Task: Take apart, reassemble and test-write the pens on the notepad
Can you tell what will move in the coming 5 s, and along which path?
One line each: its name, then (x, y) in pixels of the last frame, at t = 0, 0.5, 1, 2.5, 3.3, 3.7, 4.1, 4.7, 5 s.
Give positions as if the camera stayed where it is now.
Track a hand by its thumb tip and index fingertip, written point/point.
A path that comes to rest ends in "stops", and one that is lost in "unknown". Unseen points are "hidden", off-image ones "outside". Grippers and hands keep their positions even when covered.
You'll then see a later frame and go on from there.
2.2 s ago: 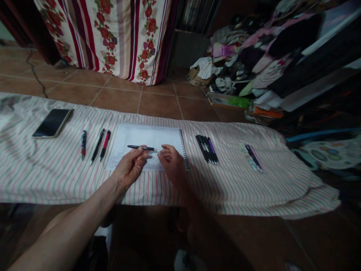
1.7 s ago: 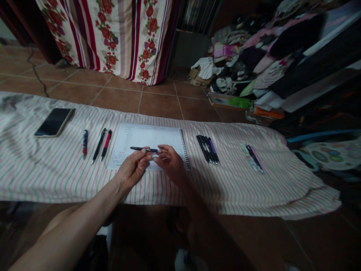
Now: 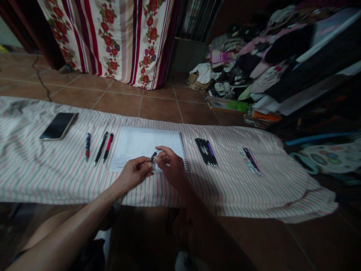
black pen: (151, 160) (142, 154) hidden (151, 155) (150, 156) (150, 157) (151, 158) (149, 156) (152, 156)
small silver pen part: hidden (177, 152) (171, 151) (168, 146) (167, 147) (169, 147) (175, 151) (174, 150) (172, 147)
left hand: (156, 166)/(154, 165) (147, 160)/(146, 159) unknown
right hand: (155, 157)/(154, 149) (173, 151)/(173, 150) (168, 152)/(169, 149) (167, 146)/(167, 142) (167, 147)/(167, 141) (171, 146)/(171, 142) (177, 144)/(174, 143) (176, 145)/(173, 142) (172, 146)/(173, 140)

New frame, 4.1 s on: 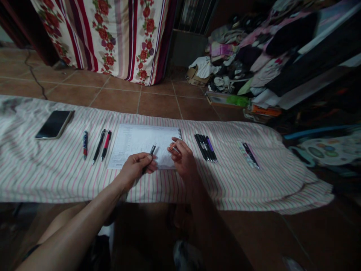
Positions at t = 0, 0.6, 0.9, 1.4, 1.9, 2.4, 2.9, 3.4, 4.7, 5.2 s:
black pen: (150, 156) (148, 154) (152, 153) (152, 155) (156, 159) (156, 159) (156, 159) (157, 158) (152, 156) (145, 155)
left hand: (155, 156)/(157, 159) (152, 151)/(155, 153) (156, 157)/(157, 157) (158, 159)/(157, 158) (160, 162)/(160, 164) (158, 162)/(159, 165) (157, 162)/(158, 167) (157, 162)/(158, 166) (156, 161)/(156, 162) (146, 153)/(152, 153)
right hand: (177, 141)/(174, 139) (175, 142)/(173, 139) (172, 143)/(172, 137) stops

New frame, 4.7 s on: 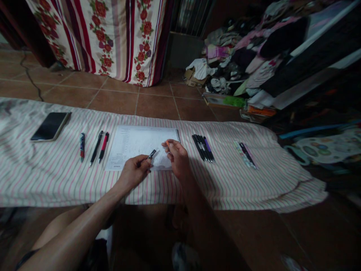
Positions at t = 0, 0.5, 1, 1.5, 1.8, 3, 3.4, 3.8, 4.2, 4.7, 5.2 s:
black pen: (150, 157) (142, 157) (145, 154) (149, 155) (151, 157) (149, 158) (149, 157) (156, 147) (149, 147) (138, 146) (137, 147)
small silver pen part: (166, 145) (167, 146) (170, 147) (166, 146) (161, 150) hidden hidden hidden hidden hidden hidden
left hand: (154, 162)/(154, 163) (143, 154)/(150, 154) (148, 156)/(151, 154) (154, 158)/(154, 156) (155, 161)/(156, 161) (152, 162)/(153, 164) (151, 160)/(153, 158) (137, 149)/(139, 147) (146, 150)/(147, 147) (134, 144)/(138, 142) (136, 147)/(139, 144)
right hand: (168, 143)/(167, 142) (169, 145)/(167, 142) (171, 144)/(170, 140) (165, 145)/(162, 142) (161, 149)/(158, 146) (155, 155)/(152, 153) (156, 152)/(155, 151) (169, 145)/(171, 143) (162, 144)/(164, 142) (154, 148)/(151, 147) (149, 152)/(145, 150)

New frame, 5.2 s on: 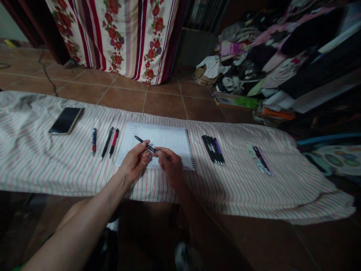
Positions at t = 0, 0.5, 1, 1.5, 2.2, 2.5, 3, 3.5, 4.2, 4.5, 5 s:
black pen: (146, 145) (148, 147) (146, 147) (144, 147) (144, 145) (144, 145) (143, 147) (143, 146) (155, 154) (155, 163) (155, 158)
left hand: (145, 144)/(148, 142) (146, 146)/(149, 144) (148, 147)/(148, 146) (150, 146)/(148, 148) (149, 144)/(149, 145) (149, 145)/(149, 146) (149, 146)/(148, 148) (147, 148)/(146, 146) (152, 156)/(157, 151) (156, 162)/(157, 161) (159, 157)/(156, 158)
right hand: (158, 151)/(154, 149) (157, 153)/(153, 149) (154, 155)/(153, 152) (154, 156)/(154, 155) (157, 153)/(156, 152) (157, 153)/(156, 152) (155, 155)/(155, 155) (159, 150)/(157, 148) (166, 149)/(166, 149) (163, 156)/(163, 155) (170, 149)/(168, 143)

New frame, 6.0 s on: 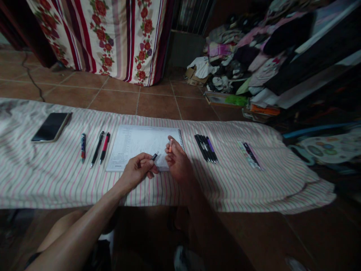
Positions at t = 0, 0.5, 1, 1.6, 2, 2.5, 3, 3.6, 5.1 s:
small silver pen part: (170, 145) (167, 149) (165, 149) (165, 149) (165, 149) (164, 149) (164, 150) (164, 151) (161, 152)
left hand: (158, 161)/(153, 162) (161, 161)/(157, 162) (160, 160)/(157, 162) (159, 161)/(157, 163) (159, 161)/(157, 163) (158, 161)/(155, 162) (158, 163)/(156, 162) (156, 164)/(156, 164) (157, 164)/(155, 170)
right hand: (172, 143)/(169, 139) (172, 144)/(170, 142) (169, 145)/(168, 142) (168, 146)/(167, 142) (166, 147)/(166, 142) (165, 148)/(163, 143) (164, 149)/(163, 146) (162, 152)/(162, 148) (159, 155)/(159, 147)

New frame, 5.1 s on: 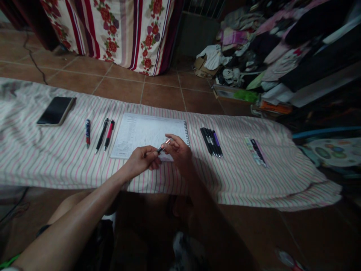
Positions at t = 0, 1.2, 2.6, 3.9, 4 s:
black pen: (157, 153) (157, 157) (146, 143) stops
left hand: (162, 154)/(159, 160) (157, 159)/(157, 161) (151, 137)/(152, 144) (151, 141)/(151, 146) (150, 141)/(151, 145)
right hand: (164, 145)/(165, 137) (163, 146)/(168, 157) (159, 146)/(161, 153) (160, 148)/(163, 151) (159, 147)/(162, 150)

